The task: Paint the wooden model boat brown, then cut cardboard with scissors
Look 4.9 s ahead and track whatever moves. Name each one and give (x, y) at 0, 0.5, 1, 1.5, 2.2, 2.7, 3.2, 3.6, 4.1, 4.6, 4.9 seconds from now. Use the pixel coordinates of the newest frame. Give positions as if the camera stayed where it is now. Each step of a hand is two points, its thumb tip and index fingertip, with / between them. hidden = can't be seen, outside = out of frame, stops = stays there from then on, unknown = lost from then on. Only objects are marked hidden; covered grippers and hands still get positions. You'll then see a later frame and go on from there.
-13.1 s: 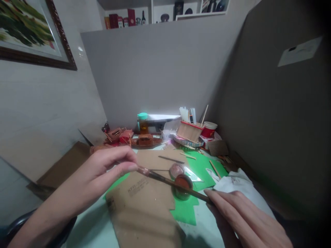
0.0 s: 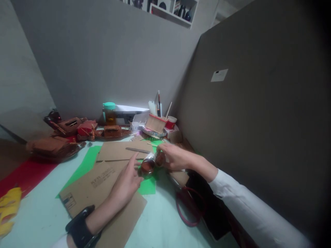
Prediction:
small jar of brown paint: (147, 168) (144, 169) (144, 170) (143, 171) (141, 170) (143, 171) (146, 172) (146, 174) (152, 173) (154, 171) (154, 174)
round paint jar lid: (160, 158) (149, 164) (150, 164) (147, 164) (144, 165) (146, 166) (148, 168) (147, 169) (151, 169) stops
left hand: (139, 177)/(138, 153) (137, 179)/(137, 155) (139, 178)/(138, 156) (139, 178)/(139, 156) (141, 178)/(140, 159) (142, 176)/(139, 158) (142, 178)/(140, 160) (144, 179)/(140, 161) (146, 180)/(141, 160) (147, 174)/(141, 158) (146, 177)/(141, 158)
right hand: (158, 163)/(157, 158) (154, 168)/(146, 163) (153, 172)/(143, 161) (150, 171)/(143, 167) (144, 171)/(150, 163) (144, 172)/(151, 164) (145, 176)/(151, 167) (142, 172)/(151, 165) (152, 178)/(155, 167) (146, 172)/(154, 164) (149, 175)/(156, 167)

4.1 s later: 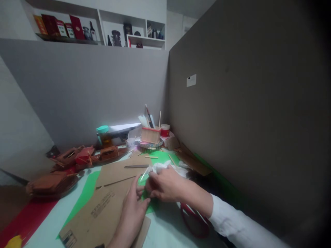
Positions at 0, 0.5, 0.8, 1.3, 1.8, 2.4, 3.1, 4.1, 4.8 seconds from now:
small jar of brown paint: (148, 189) (151, 186) (151, 189) (150, 189) (154, 192) (157, 189) (157, 186) (166, 183) (140, 152)
round paint jar lid: (150, 184) (151, 182) (151, 184) (153, 184) (156, 184) (156, 184) (156, 186) (169, 181) (142, 150)
smaller cardboard piece: (122, 172) (122, 172) (122, 172) (122, 172) (122, 172) (121, 171) hidden (127, 183) (121, 192)
slim metal craft knife: (136, 167) (136, 167) (136, 167) (136, 167) (136, 167) (136, 167) hidden hidden (145, 197)
left hand: (147, 198)/(140, 177) (148, 190)/(140, 174) (148, 194)/(140, 175) (149, 194)/(145, 176) (150, 193)/(146, 176) (138, 166)/(136, 162) unknown
right hand: (151, 194)/(154, 181) (145, 188)/(153, 178) (148, 191)/(155, 181) (151, 187)/(157, 182) (158, 171)/(163, 177) (176, 159)/(167, 168) (157, 195)/(154, 181) (165, 188)/(163, 173) (138, 150)/(139, 145)

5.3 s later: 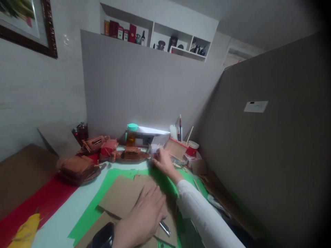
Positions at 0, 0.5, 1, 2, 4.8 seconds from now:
large printed cardboard sheet: (101, 229) (101, 229) (101, 229) outside hidden
smaller cardboard piece: (134, 203) (131, 202) (137, 206) (142, 205) hidden
slim metal craft knife: (163, 226) (165, 227) (158, 220) (151, 214) (168, 219)
crumpled white tissue: (183, 207) (183, 207) (188, 203) (200, 209) (200, 209)
left hand: (164, 215)/(166, 197) (167, 216)/(166, 198) (162, 215)/(164, 201) (124, 219)/(122, 222) unknown
right hand: (153, 157)/(155, 152) (155, 161)/(156, 154) (184, 213)/(180, 212) (174, 235)/(170, 232) (178, 239)/outside

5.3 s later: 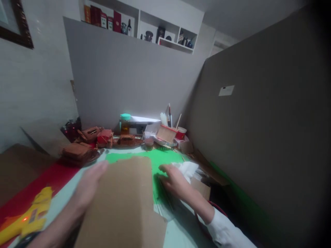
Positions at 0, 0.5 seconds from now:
right hand: (159, 178)/(160, 173) (158, 176)/(158, 180)

